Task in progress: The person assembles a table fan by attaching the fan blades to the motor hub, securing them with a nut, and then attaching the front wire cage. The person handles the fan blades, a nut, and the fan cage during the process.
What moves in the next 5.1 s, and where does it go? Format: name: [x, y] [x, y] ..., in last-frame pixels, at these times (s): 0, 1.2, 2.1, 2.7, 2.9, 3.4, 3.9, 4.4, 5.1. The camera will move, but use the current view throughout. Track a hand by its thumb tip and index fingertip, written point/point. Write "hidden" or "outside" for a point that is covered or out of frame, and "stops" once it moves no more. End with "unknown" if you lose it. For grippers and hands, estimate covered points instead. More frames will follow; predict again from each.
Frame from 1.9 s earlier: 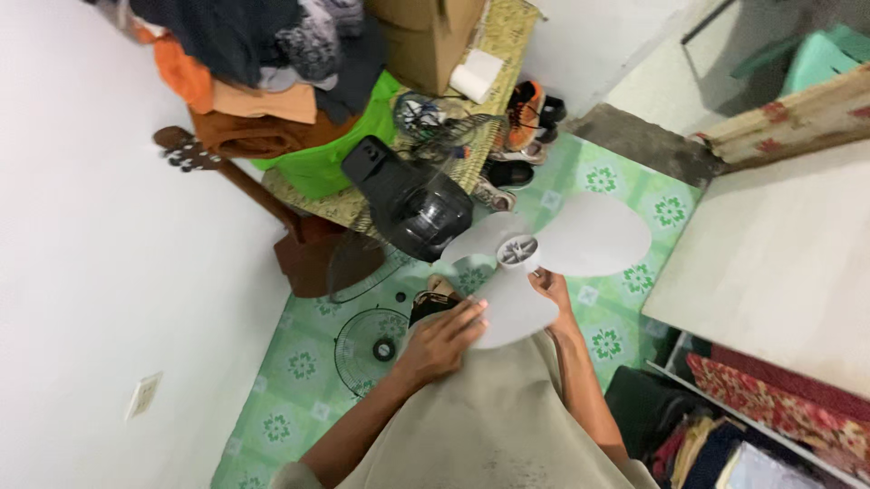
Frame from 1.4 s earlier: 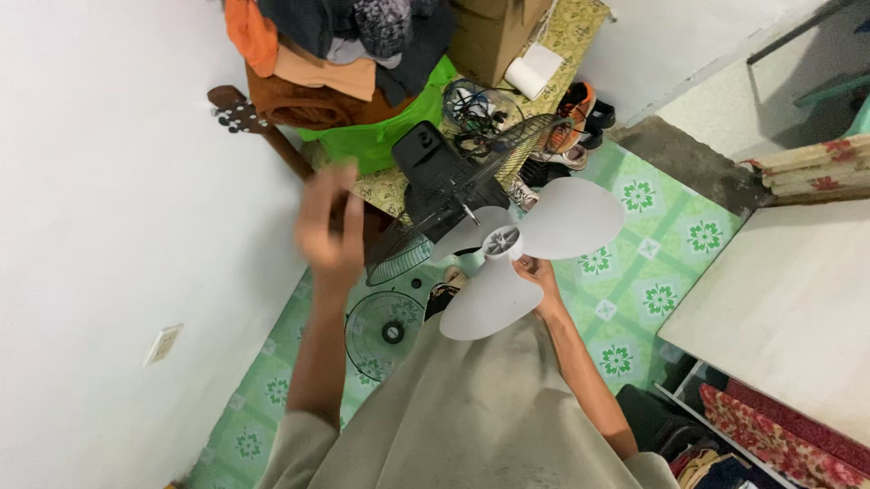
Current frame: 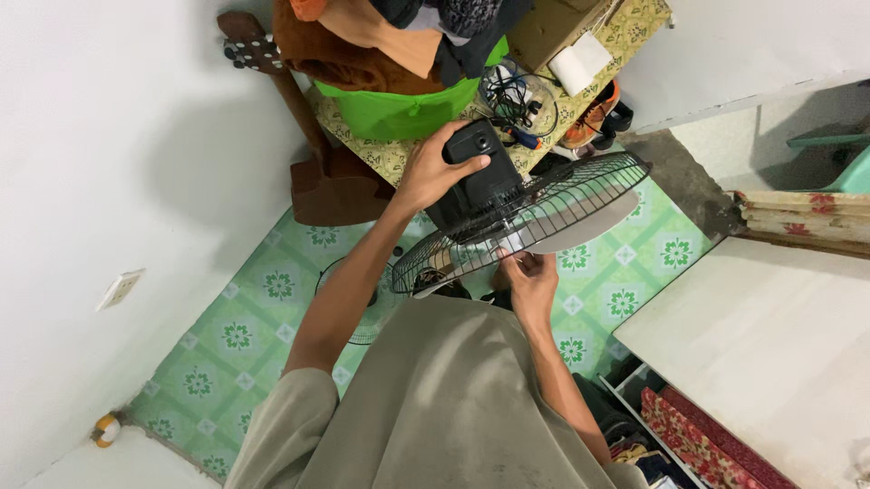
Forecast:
white three-blade fan propeller: [514, 240] [512, 228] [514, 242] [527, 233] [531, 233] [533, 185] stops
black table fan body with rear cage: [487, 187] [486, 178] [489, 191] [502, 181] [506, 176] [498, 140] stops
left hand: [488, 161]/[471, 126] [482, 161]/[462, 121] [485, 162]/[462, 118] [493, 166]/[471, 117] [473, 166]/[447, 120] [364, 328]/[354, 309] [407, 410]/[409, 387] [427, 399]/[429, 384] [449, 356]/[452, 347]
right hand: [508, 255]/[522, 241] [504, 242]/[514, 241] [511, 258]/[516, 263] [521, 250]/[532, 250] [529, 254]/[543, 230] [529, 257]/[523, 231] [473, 304]/[466, 290] [467, 329]/[462, 320] [460, 314]/[459, 308]

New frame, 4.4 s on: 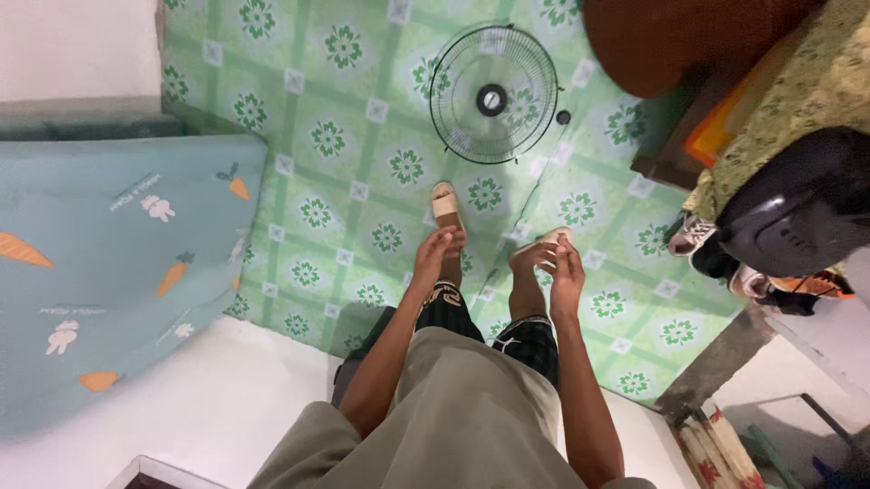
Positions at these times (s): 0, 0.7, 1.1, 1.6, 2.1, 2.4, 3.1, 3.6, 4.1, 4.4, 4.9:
round black blade nut: [563, 117] [563, 117] [563, 117] [563, 117] [545, 114] [556, 135] [572, 266] [595, 470] outside outside outside
left hand: [447, 235]/[455, 228] [462, 228]/[467, 226] [483, 213]/[487, 209] [487, 201]/[488, 196] [493, 204]/[495, 201] [486, 216]/[489, 211] [512, 249]/[524, 241] [549, 318]/[575, 308] [561, 350]/[588, 342] [560, 344]/[585, 341] [556, 335]/[579, 329]
right hand: [561, 248]/[557, 236] [511, 220]/[511, 215] [532, 177]/[535, 169] [546, 136]/[560, 120] [545, 132]/[554, 117] [552, 151]/[567, 142] [542, 255]/[578, 242] [553, 367]/[611, 382] [571, 411]/[626, 418] [632, 443]/[644, 400] [640, 464]/[657, 422]

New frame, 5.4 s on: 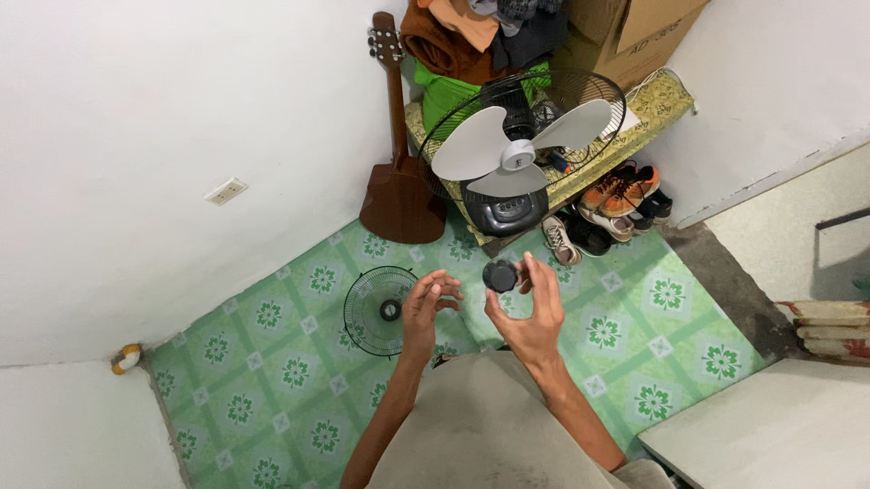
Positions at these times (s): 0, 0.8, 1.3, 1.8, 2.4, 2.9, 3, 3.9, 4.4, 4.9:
round black blade nut: [500, 276] [553, 219] [551, 202] [530, 189] [526, 180] stops
left hand: [434, 287]/[445, 273] [479, 251]/[486, 238] [475, 206]/[484, 197] [452, 58]/[463, 52] [465, 134]/[461, 90] [466, 146]/[464, 118] stops
right hand: [490, 291]/[527, 252] [571, 225]/[551, 206] [568, 207]/[544, 197] [541, 190]/[534, 195] [532, 179]/[527, 186] [526, 177]/[539, 177] [523, 177]/[541, 174] [530, 178]/[547, 174] [522, 188]/[538, 179] [527, 186]/[540, 184]

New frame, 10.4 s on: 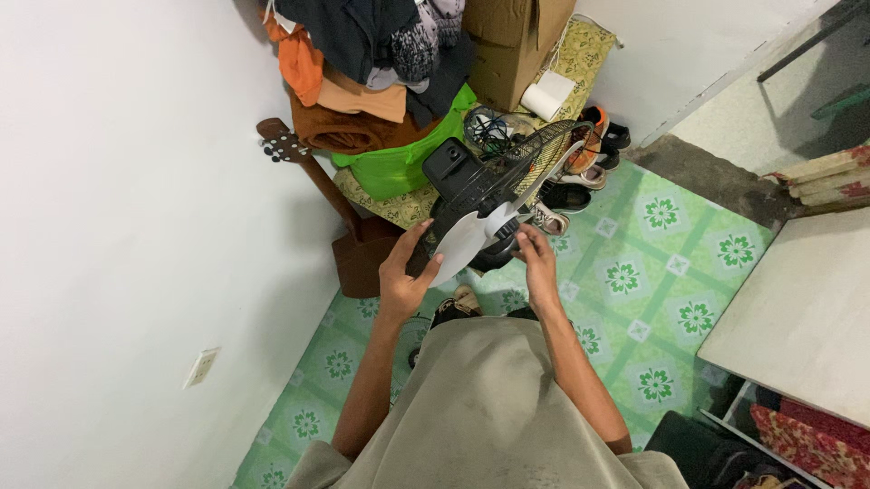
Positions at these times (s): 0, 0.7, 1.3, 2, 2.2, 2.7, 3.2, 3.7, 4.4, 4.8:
left hand: [442, 256]/[425, 222] [444, 255]/[426, 222] [444, 255]/[423, 220] [447, 296]/[435, 286] [440, 290]/[434, 281] [431, 287]/[436, 281] [435, 287]/[438, 285] [436, 290]/[440, 287] [436, 292]/[435, 286] [426, 301]/[418, 294]
right hand: [522, 235]/[519, 224] [516, 237]/[517, 221] [512, 231]/[512, 226] [514, 225]/[505, 232] [507, 225]/[503, 234] [502, 231]/[511, 224] [510, 228]/[513, 227] [502, 234]/[516, 229] [503, 237]/[522, 220] [497, 256]/[530, 208]

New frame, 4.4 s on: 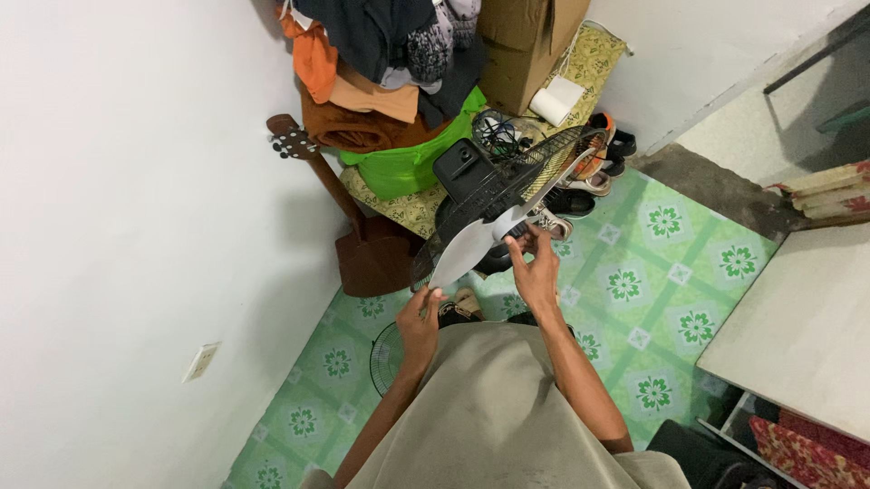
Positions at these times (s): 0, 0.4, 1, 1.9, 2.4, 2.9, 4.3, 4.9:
round front wire fan cage: [396, 357] [396, 357] [396, 357] [396, 357] [396, 357] [396, 357] [341, 404] [353, 425]
left hand: [439, 293]/[438, 287] [428, 302]/[421, 295] [409, 297]/[411, 294] [404, 317]/[403, 310] [460, 392]/[453, 384] [473, 447]/[459, 440] [445, 415]/[437, 413] [458, 423]/[455, 415]
right hand: [508, 240]/[528, 224] [501, 259]/[536, 212] [502, 285]/[517, 253] [524, 270]/[540, 230] [531, 337]/[522, 310] [493, 374]/[482, 361] [444, 364]/[432, 359] [404, 353]/[402, 354]

